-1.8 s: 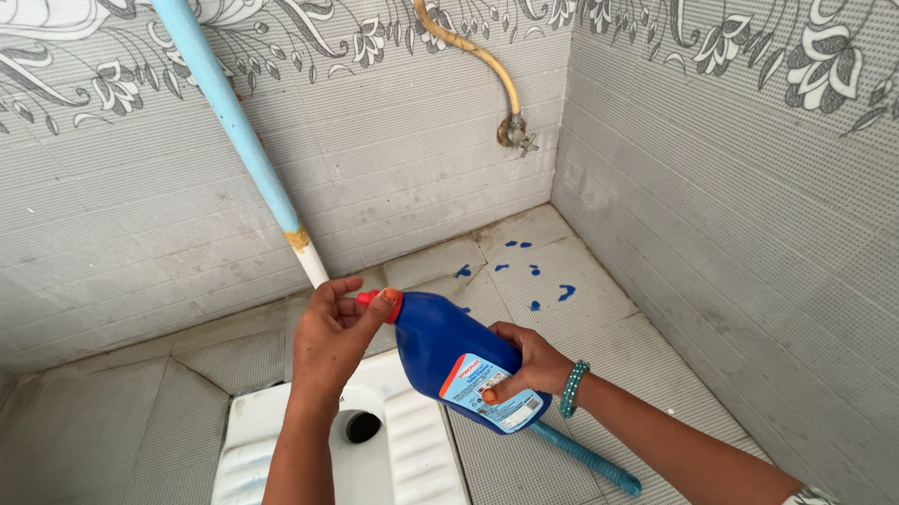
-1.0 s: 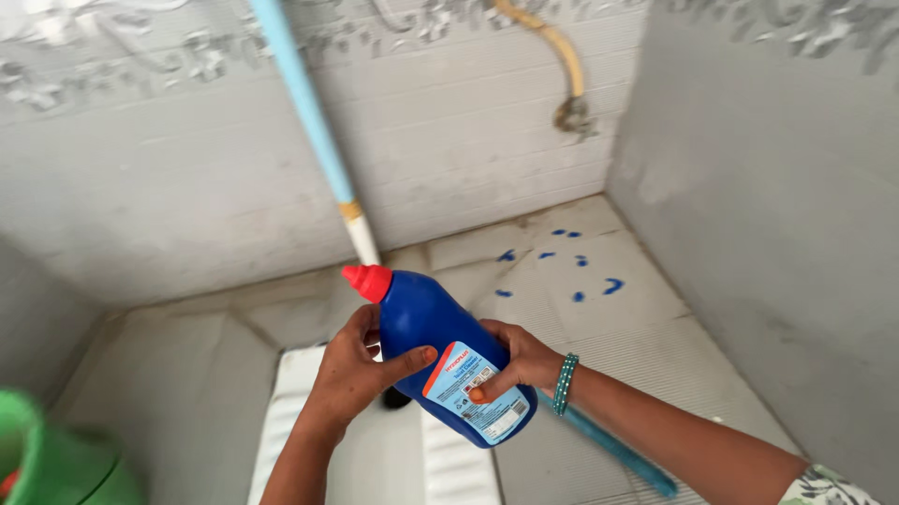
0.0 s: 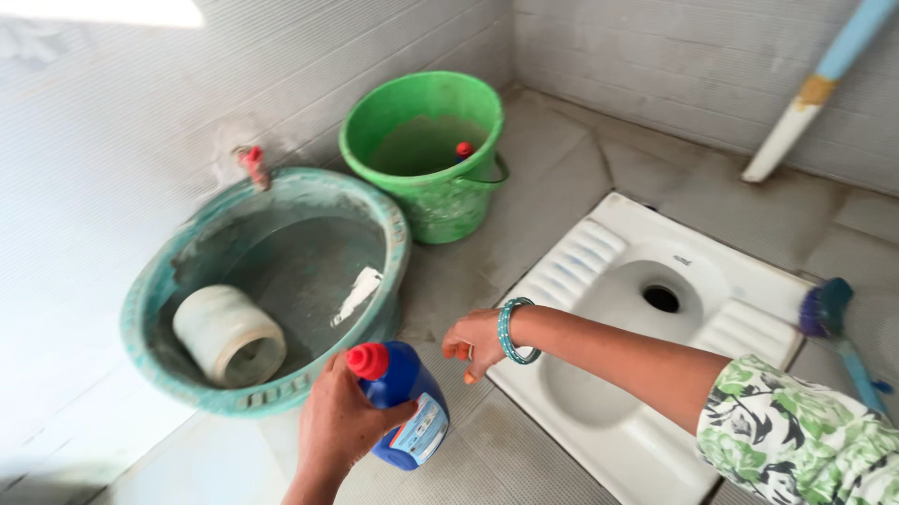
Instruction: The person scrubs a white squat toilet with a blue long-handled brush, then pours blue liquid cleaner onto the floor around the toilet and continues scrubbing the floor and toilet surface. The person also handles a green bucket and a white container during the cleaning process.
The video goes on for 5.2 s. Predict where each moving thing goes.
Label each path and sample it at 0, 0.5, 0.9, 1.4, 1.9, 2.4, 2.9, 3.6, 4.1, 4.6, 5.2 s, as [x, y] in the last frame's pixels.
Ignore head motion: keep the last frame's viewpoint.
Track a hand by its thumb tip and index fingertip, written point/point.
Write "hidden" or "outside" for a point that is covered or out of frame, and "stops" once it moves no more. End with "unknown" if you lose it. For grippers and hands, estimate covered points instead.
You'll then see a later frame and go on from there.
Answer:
blue cleaner bottle with red cap: [400, 403] [380, 417] [380, 426] [392, 441] stops
white plastic jar: [229, 337] [229, 337] [229, 337] [229, 337] [229, 337] [229, 337] [223, 343] [251, 331] [279, 296] [274, 260] [295, 278]
left hand: [414, 407]/[374, 365] [389, 422]/[343, 399] [391, 431]/[345, 403] [401, 463]/[362, 415] [360, 469]/[339, 412] [254, 382]/[211, 338] [240, 373]/[214, 343] [269, 338]/[258, 330] [240, 297]/[216, 285] [232, 252]/[215, 259] [324, 312]/[223, 229]
right hand: [473, 384]/[451, 354] [470, 384]/[459, 364] [468, 371]/[458, 354] [456, 365]/[445, 349] [455, 356]/[444, 342] [437, 327]/[427, 317] [430, 326]/[421, 315] [413, 314]/[403, 301] [402, 299]/[393, 285] [275, 303]/[313, 204] [303, 292]/[331, 237]

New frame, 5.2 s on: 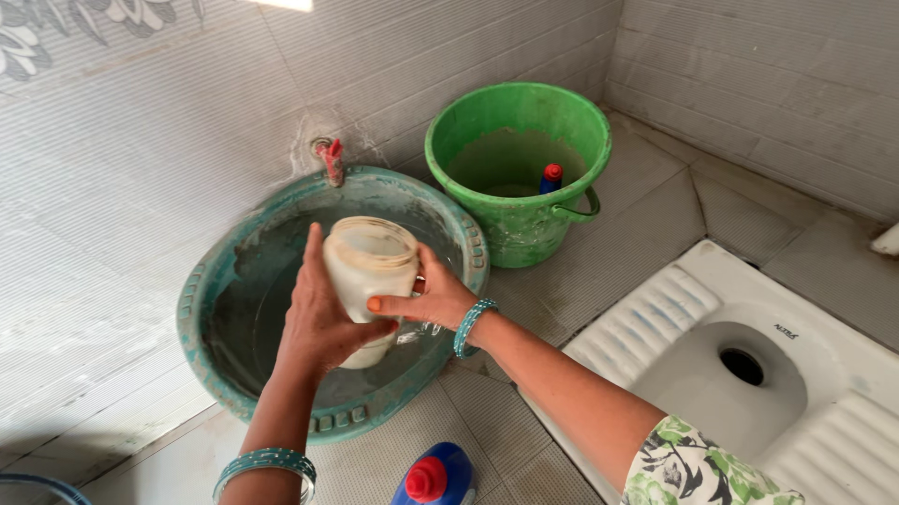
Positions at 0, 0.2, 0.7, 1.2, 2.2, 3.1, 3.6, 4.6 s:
white plastic jar: [369, 288] [331, 294] [338, 331] [333, 248] [347, 277] [727, 231] outside outside
left hand: [393, 329]/[307, 225] [350, 341]/[295, 250] [353, 354]/[357, 275] [376, 264]/[262, 221] [378, 307]/[311, 241] [776, 279]/[689, 152] outside outside
right hand: [377, 305]/[406, 247] [392, 299]/[426, 233] [438, 288]/[447, 249] [459, 273]/[462, 231] [488, 290]/[478, 258] [726, 322]/[759, 217] outside outside

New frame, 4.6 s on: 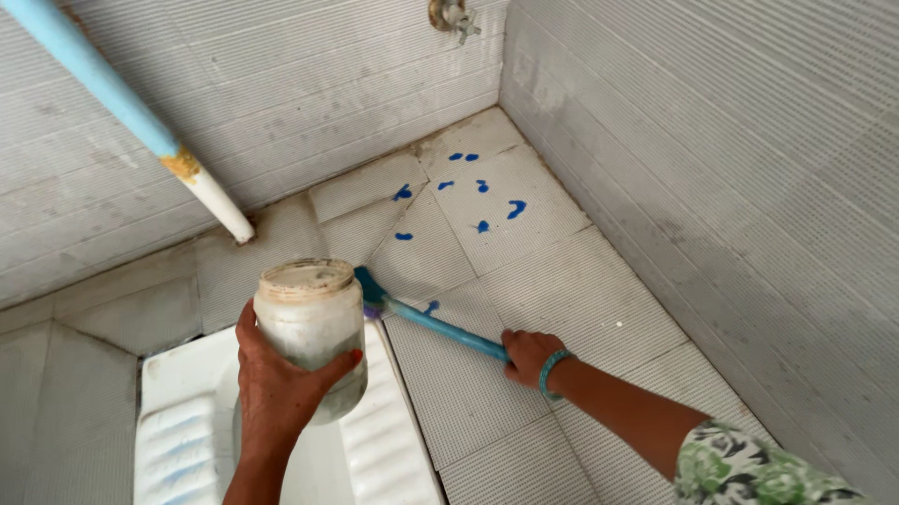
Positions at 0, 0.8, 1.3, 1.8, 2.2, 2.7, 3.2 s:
white plastic jar: [312, 337] [356, 227] [369, 141] [326, 218] [326, 266] [328, 269] [320, 276]
blue long-handled brush: [445, 330] [459, 258] [465, 230] [485, 233] [484, 246] [497, 229] [458, 258]
left hand: [355, 358]/[250, 300] [391, 258]/[323, 188] [422, 171]/[344, 96] [368, 218]/[257, 191] [365, 267]/[258, 244] [369, 274]/[262, 250] [360, 277]/[254, 256]
right hand: [509, 370]/[514, 351] [499, 307]/[500, 295] [500, 274]/[509, 273] [534, 267]/[516, 237] [543, 286]/[525, 252] [538, 270]/[527, 237] [519, 297]/[496, 265]

